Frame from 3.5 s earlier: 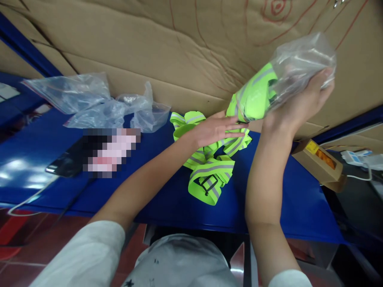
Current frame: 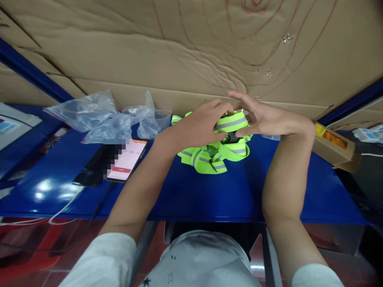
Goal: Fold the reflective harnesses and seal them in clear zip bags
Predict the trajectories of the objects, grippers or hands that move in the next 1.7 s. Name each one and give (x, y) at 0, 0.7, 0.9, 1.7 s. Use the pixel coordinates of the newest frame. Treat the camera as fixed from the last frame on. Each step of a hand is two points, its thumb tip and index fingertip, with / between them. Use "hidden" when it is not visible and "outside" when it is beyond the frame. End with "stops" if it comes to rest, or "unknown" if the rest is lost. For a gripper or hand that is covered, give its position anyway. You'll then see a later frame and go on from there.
neon reflective harness with black buckle: (230, 137) (227, 133) (230, 130) (241, 102)
left hand: (225, 134)/(235, 117) (212, 116)/(215, 81) (217, 120)/(228, 109) (235, 98)/(230, 99)
right hand: (234, 137)/(220, 99) (228, 128)/(226, 117) (233, 125)/(227, 112) unknown

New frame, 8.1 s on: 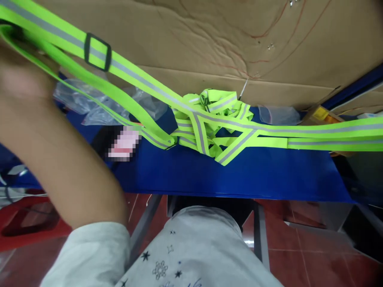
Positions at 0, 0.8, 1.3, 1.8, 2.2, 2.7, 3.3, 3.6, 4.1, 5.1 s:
neon reflective harness with black buckle: hidden hidden hidden (231, 165) (220, 156) (219, 159) (222, 148) (222, 147) (220, 148) (217, 151)

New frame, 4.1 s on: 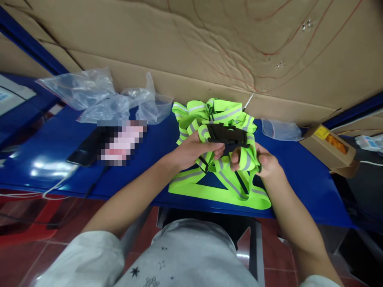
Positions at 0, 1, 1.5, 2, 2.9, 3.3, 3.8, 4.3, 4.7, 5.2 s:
neon reflective harness with black buckle: (226, 163) (221, 163) (219, 159) (239, 148) (221, 172) (215, 176) (221, 167) (218, 177) (226, 172) (218, 171)
left hand: (230, 145)/(217, 153) (229, 159)/(228, 136) (234, 151)/(229, 130) (270, 163)/(281, 150) (229, 148)/(232, 148) (231, 157)/(234, 161) (234, 169)/(246, 173) (233, 166)/(244, 171) (230, 166)/(239, 165) (233, 167)/(241, 162)
right hand: (259, 159)/(230, 156) (228, 149)/(218, 138) (224, 151)/(223, 139) (267, 132)/(287, 98) (246, 158)/(234, 127) (225, 153)/(224, 139) (238, 157)/(235, 133) (247, 173)/(245, 136) (239, 161)/(237, 147) (238, 169)/(222, 160)

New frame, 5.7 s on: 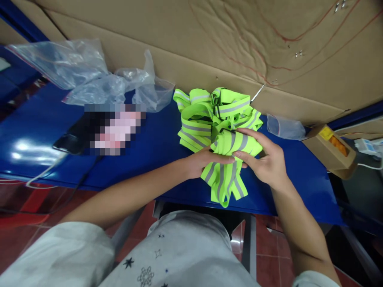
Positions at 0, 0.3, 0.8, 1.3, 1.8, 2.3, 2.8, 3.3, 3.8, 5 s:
neon reflective harness with black buckle: (232, 161) (232, 159) (230, 158) (236, 158) (227, 147) (235, 156) (231, 152) (230, 149) (230, 145) (217, 135)
clear zip bag: (286, 128) (286, 128) (286, 128) (286, 128) (286, 128) (286, 128) (286, 128) (284, 124) (255, 108) (268, 113)
left hand: (239, 161)/(244, 155) (238, 161)/(245, 153) (229, 170)/(233, 158) (234, 168)/(240, 157) (222, 131)/(235, 131) (236, 173)/(233, 135) (240, 171)/(234, 130) (236, 153)/(233, 134) (236, 153)/(234, 131) (229, 141)/(223, 118)
right hand: (233, 154)/(237, 130) (243, 154)/(245, 139) (244, 166)/(237, 150) (233, 165)/(237, 130) (239, 153)/(227, 137) (250, 154)/(250, 132) (234, 151)/(238, 134) (279, 122)/(284, 124) (255, 139)/(257, 135) (236, 151)/(237, 147)

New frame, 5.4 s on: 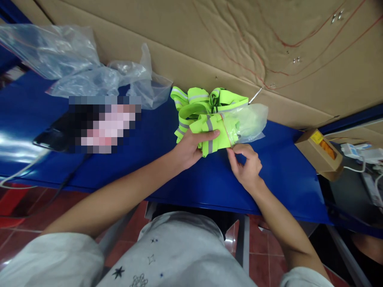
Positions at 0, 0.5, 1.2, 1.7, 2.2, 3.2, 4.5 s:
neon reflective harness with black buckle: (214, 133) (213, 133) (215, 133) (218, 136) (222, 141) (225, 151) hidden
clear zip bag: (245, 124) (238, 114) (241, 118) (241, 130) (243, 138) (242, 142) hidden
left hand: (225, 131)/(221, 115) (223, 128)/(218, 116) (223, 127)/(217, 116) (232, 147)/(223, 119) (223, 148)/(227, 128) (212, 153)/(233, 148) (242, 182)/(245, 135)
right hand: (228, 151)/(232, 152) (231, 146)/(237, 147) (225, 148)/(233, 151) (228, 151)/(234, 144) (227, 155)/(227, 158) (237, 150)/(235, 152) unknown

